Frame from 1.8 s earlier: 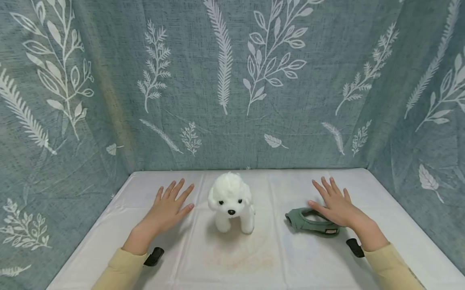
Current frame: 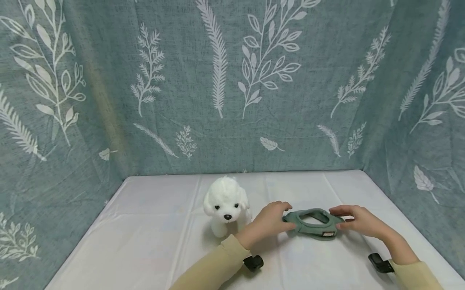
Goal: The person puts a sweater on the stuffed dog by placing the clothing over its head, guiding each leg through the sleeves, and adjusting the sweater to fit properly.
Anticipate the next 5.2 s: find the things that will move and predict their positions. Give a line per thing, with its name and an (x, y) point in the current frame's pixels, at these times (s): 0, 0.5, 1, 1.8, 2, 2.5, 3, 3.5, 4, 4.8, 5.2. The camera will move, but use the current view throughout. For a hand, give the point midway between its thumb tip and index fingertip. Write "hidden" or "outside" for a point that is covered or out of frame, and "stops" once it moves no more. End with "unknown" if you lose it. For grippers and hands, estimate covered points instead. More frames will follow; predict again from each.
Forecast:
small green sweater with badge: (314, 225) (313, 227) (310, 224) (274, 193) (257, 185) (222, 184) (224, 190) stops
left hand: (283, 215) (282, 219) (278, 218) (242, 185) (224, 174) (191, 170) (192, 180) (193, 181) (187, 177) (202, 201) (202, 202)
right hand: (318, 216) (316, 221) (315, 210) (284, 175) (269, 168) (235, 168) (236, 175) (238, 175) (247, 172) (233, 197) (234, 200)

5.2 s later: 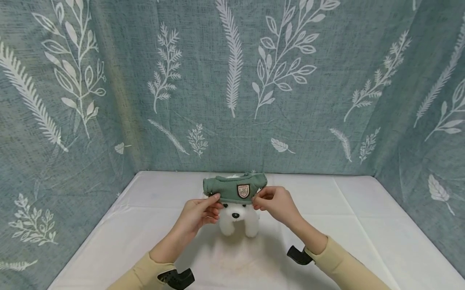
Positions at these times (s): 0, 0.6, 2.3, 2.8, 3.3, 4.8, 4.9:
white stuffed dog: (238, 214) (238, 214) (238, 214) (230, 196) (236, 193) stops
small green sweater with badge: (235, 188) (235, 193) (233, 211) (233, 212) stops
right hand: (244, 200) (245, 206) (249, 204) (235, 185) (233, 189) (239, 194) (240, 193)

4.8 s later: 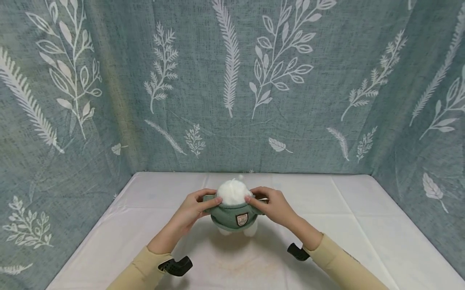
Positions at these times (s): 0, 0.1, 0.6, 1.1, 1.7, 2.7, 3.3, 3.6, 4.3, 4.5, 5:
white stuffed dog: (234, 195) (234, 194) (235, 192) (235, 192) (235, 193) (236, 196) (237, 203) stops
small green sweater with badge: (233, 215) (233, 215) (234, 214) (234, 214) (235, 214) (237, 219) (237, 225) (236, 228) (231, 226) stops
left hand: (212, 193) (213, 189) (227, 185) (226, 185) (226, 187) stops
right hand: (237, 194) (237, 193) (235, 191) (244, 199) (232, 222) (229, 228) (226, 238) (227, 241) (234, 233) (249, 221) (245, 203)

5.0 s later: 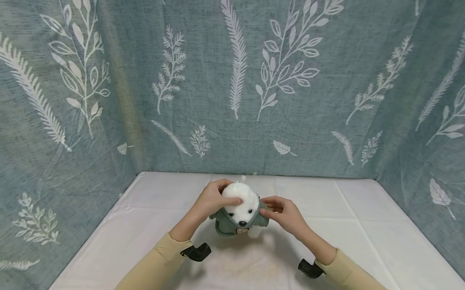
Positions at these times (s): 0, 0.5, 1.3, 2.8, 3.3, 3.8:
left hand: (232, 192) (231, 192) (231, 192) (207, 207) (213, 213) (213, 208)
right hand: (250, 204) (252, 206) (250, 207) (229, 191) (233, 192) (253, 199)

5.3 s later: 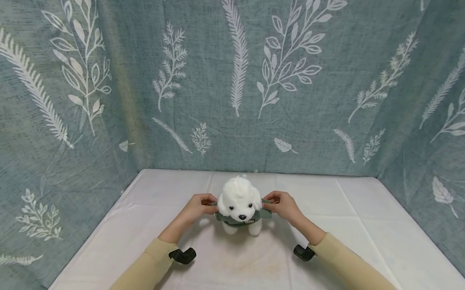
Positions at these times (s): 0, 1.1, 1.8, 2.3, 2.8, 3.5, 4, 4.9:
white stuffed dog: (240, 206) (242, 205) (250, 204) (252, 204) (248, 201) (248, 198) (251, 203) (257, 209)
small green sweater with badge: (240, 223) (241, 223) (255, 221) (257, 220) (251, 212) (250, 206) (251, 206) (254, 201)
left hand: (211, 203) (224, 189) (231, 186) (228, 184) (228, 182) (225, 189) (225, 193) (228, 189)
right hand: (253, 201) (241, 195) (247, 192) (246, 192) (243, 194) (241, 197) (246, 195) (260, 194)

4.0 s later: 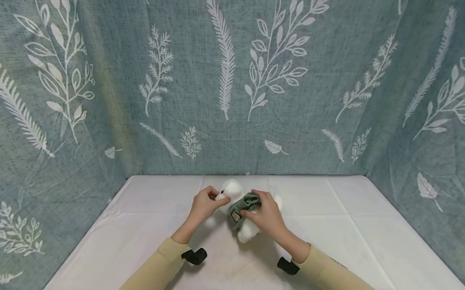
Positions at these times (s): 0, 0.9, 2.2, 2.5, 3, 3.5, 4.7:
small green sweater with badge: (243, 209) (246, 204) (254, 205) (254, 207) (249, 213) stops
left hand: (216, 196) (219, 193) (252, 217) (247, 209) (235, 205) (228, 210) (238, 231)
right hand: (237, 198) (251, 197) (255, 206) (255, 208) (255, 219) (252, 226) (249, 214)

